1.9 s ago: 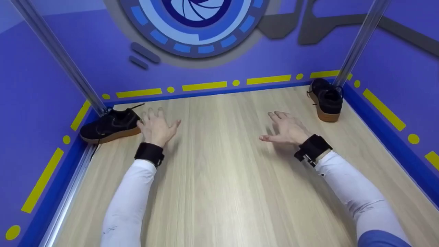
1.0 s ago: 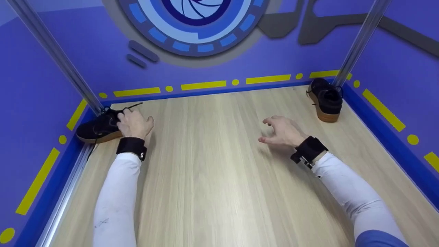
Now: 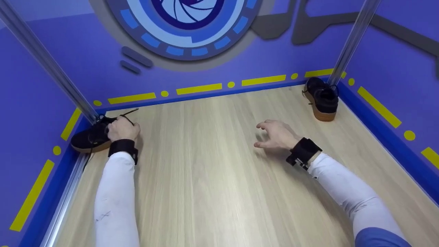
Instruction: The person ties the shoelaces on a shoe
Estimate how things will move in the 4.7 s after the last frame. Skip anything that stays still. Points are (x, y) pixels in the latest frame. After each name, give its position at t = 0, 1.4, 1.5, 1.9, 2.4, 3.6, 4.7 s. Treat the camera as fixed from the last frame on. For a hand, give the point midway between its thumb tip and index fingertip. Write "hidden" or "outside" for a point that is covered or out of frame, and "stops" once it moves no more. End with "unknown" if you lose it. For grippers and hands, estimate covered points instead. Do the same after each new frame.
black lace-up shoe with brown sole: (102, 136) (103, 135) (103, 134) (110, 125) (129, 115) (189, 120) (219, 141)
left hand: (132, 126) (128, 125) (127, 124) (133, 119) (154, 115) (207, 131) (233, 166)
right hand: (258, 139) (252, 145) (251, 145) (248, 146) (246, 144) (224, 135) (229, 145)

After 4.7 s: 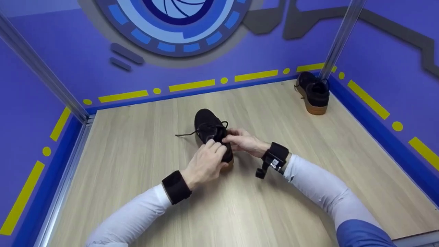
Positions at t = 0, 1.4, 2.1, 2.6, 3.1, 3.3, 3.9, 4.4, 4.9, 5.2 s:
black lace-up shoe with brown sole: (213, 137) (219, 151) (220, 152) (220, 152) (220, 152) (221, 152) (221, 154) (222, 155) stops
left hand: (228, 161) (214, 147) (213, 145) (214, 140) (217, 139) (217, 138) (219, 137) (221, 136) (224, 136) (225, 135)
right hand: (224, 141) (232, 139) (230, 143) (233, 138) (235, 131) (236, 129) (235, 127) (234, 123) stops

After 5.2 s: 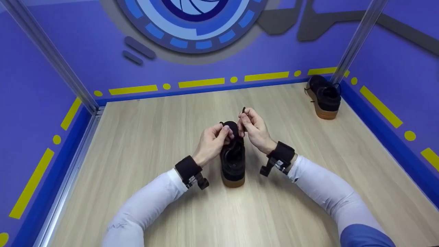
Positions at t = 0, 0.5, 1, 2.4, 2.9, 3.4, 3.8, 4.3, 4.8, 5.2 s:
left hand: (233, 134) (239, 130) (240, 130) (242, 130) (240, 129) (238, 127) stops

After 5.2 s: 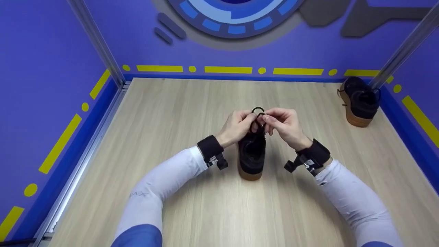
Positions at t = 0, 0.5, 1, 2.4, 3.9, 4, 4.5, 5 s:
left hand: (259, 122) (257, 122) (257, 122) (260, 131) (255, 121) (255, 120) (249, 115) (240, 105)
right hand: (264, 120) (262, 124) (266, 122) (261, 136) (266, 121) (267, 117) (280, 99) (282, 97)

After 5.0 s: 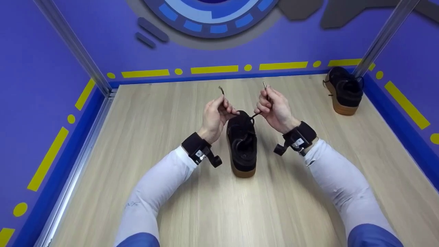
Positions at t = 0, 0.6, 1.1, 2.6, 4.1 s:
left hand: (227, 104) (225, 106) (222, 109) (217, 122) (239, 142)
right hand: (268, 93) (272, 95) (277, 96) (277, 111) (263, 140)

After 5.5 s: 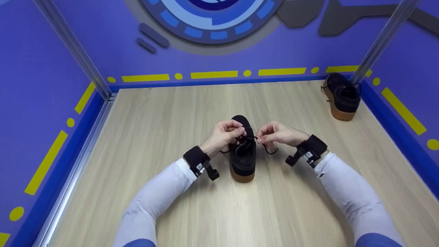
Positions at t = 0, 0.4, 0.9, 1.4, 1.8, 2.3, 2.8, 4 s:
right hand: (262, 145) (263, 142) (263, 135) (260, 119) (252, 106) (231, 113) (233, 124) (245, 130)

